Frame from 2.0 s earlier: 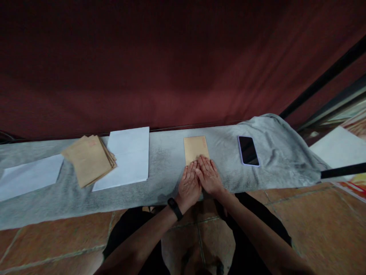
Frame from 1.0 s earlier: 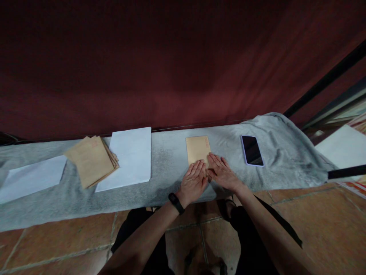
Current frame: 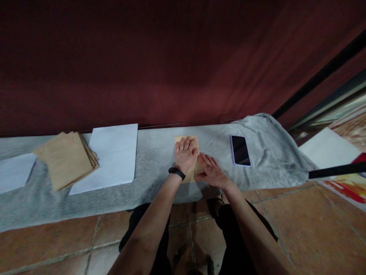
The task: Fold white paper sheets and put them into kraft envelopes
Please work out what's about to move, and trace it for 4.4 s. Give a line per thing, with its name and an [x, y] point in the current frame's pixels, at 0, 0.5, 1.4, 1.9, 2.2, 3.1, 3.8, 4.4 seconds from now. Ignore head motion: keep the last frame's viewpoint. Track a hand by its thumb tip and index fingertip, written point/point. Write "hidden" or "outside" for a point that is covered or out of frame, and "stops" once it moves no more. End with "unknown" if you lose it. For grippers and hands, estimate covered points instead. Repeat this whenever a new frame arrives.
kraft envelope: [188, 157] [188, 157] [188, 157] [188, 157] [188, 157] [188, 157] [188, 150] [177, 151]
left hand: [196, 149]/[194, 140] [194, 156]/[191, 145] [198, 202]/[201, 181] [198, 205]/[200, 182] [194, 205]/[198, 182] [184, 185]/[191, 182] [181, 174]/[187, 168] [181, 168]/[178, 164]
right hand: [196, 177]/[197, 157] [198, 179]/[198, 158] [207, 178]/[201, 159] [196, 176]/[195, 160] [201, 180]/[197, 162] [202, 177]/[197, 161] [207, 157]/[204, 150] [189, 157]/[185, 154]

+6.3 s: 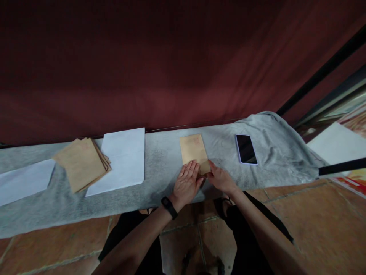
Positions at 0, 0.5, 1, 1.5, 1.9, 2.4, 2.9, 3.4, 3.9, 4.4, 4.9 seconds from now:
kraft envelope: [194, 153] [195, 155] [195, 155] [195, 155] [195, 155] [195, 155] [195, 155] [195, 155] [195, 155] [195, 157] [205, 143]
left hand: [202, 179]/[199, 165] [201, 160]/[198, 148] [204, 153]/[201, 143] [200, 158]/[194, 147] [199, 170]/[196, 158] [205, 190]/[200, 173] [209, 165]/[204, 153] [207, 161]/[203, 151] [197, 179]/[193, 167] [193, 174]/[177, 159] [204, 159]/[199, 151]

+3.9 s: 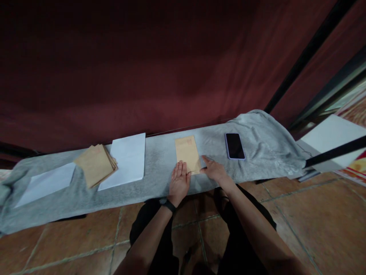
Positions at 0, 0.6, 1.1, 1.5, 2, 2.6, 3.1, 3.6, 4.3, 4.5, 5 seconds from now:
kraft envelope: [187, 154] [187, 155] [194, 142] [190, 150] [189, 154] [188, 154] [188, 154] [188, 154] [203, 144] [207, 146] [203, 148]
left hand: [189, 174]/[186, 164] [186, 171]/[172, 159] [190, 155]/[188, 149] [191, 164]/[182, 154] [185, 169]/[182, 155] [186, 170]/[187, 161] [203, 184]/[199, 169] [203, 193]/[202, 173] [192, 171]/[190, 159] [187, 169]/[185, 157] [146, 167]/[138, 163]
right hand: [202, 170]/[203, 157] [202, 170]/[203, 160] [197, 164]/[196, 161] [190, 165]/[190, 170] [197, 163]/[193, 165] [192, 157]/[194, 148] [193, 154]/[195, 145] [204, 161]/[203, 159] [219, 154]/[219, 154] [223, 157]/[224, 156] [212, 159]/[215, 156]

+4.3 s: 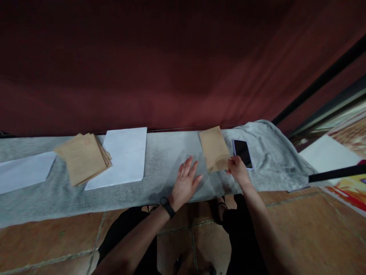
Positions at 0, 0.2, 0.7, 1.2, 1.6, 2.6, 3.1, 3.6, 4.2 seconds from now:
white paper sheet: [124, 157] [124, 157] [124, 157] [123, 157] [173, 160] [181, 162] [182, 155] [194, 144] [179, 163]
left hand: [201, 177]/[198, 163] [195, 174]/[192, 161] [148, 167]/[138, 161] [142, 168]/[142, 166] [193, 182]/[194, 180] [163, 177]/[165, 164] [160, 162]/[160, 164] [163, 163]/[162, 162] [166, 172]/[164, 166]
right hand: [228, 161]/[227, 161] [232, 164]/[232, 163] [221, 166]/[223, 162] [202, 167]/[200, 165] [187, 166]/[187, 164] [206, 171]/[197, 163] [198, 166]/[198, 168] [218, 151]/[216, 153] [192, 161]/[190, 151]

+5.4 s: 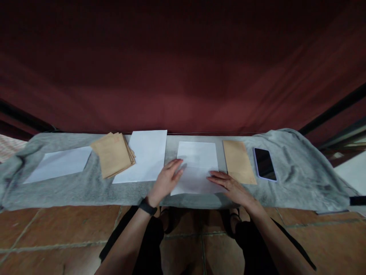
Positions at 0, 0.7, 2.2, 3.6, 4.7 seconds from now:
white paper sheet: [197, 168] [199, 158] [197, 162] stops
left hand: [182, 172]/[183, 164] [183, 170]/[183, 168] [178, 166]/[177, 163] [194, 160]/[187, 151] [193, 170]/[188, 159]
right hand: [220, 187]/[207, 180] [218, 168]/[216, 171] [211, 165]/[211, 156] [203, 159]/[206, 151] [203, 170]/[206, 160]

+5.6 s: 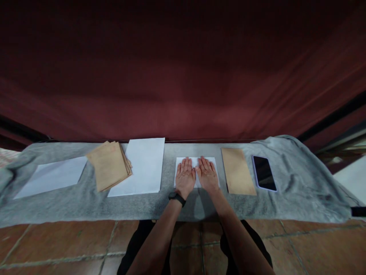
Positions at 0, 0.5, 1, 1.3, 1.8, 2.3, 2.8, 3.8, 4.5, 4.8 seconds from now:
left hand: [192, 170]/[190, 161] [186, 172]/[179, 162] [195, 185]/[194, 171] [189, 182]/[184, 170] [182, 174]/[177, 165] [198, 180]/[198, 169] [195, 170]/[195, 161] [189, 170]/[182, 161] [198, 179]/[194, 167] [195, 179]/[189, 167]
right hand: [198, 168]/[199, 160] [207, 171]/[214, 161] [200, 184]/[202, 171] [204, 184]/[209, 170] [205, 183]/[212, 170] [200, 178]/[198, 168] [198, 168]/[199, 160] [205, 170]/[213, 161] [203, 184]/[204, 172] [207, 184]/[210, 171]

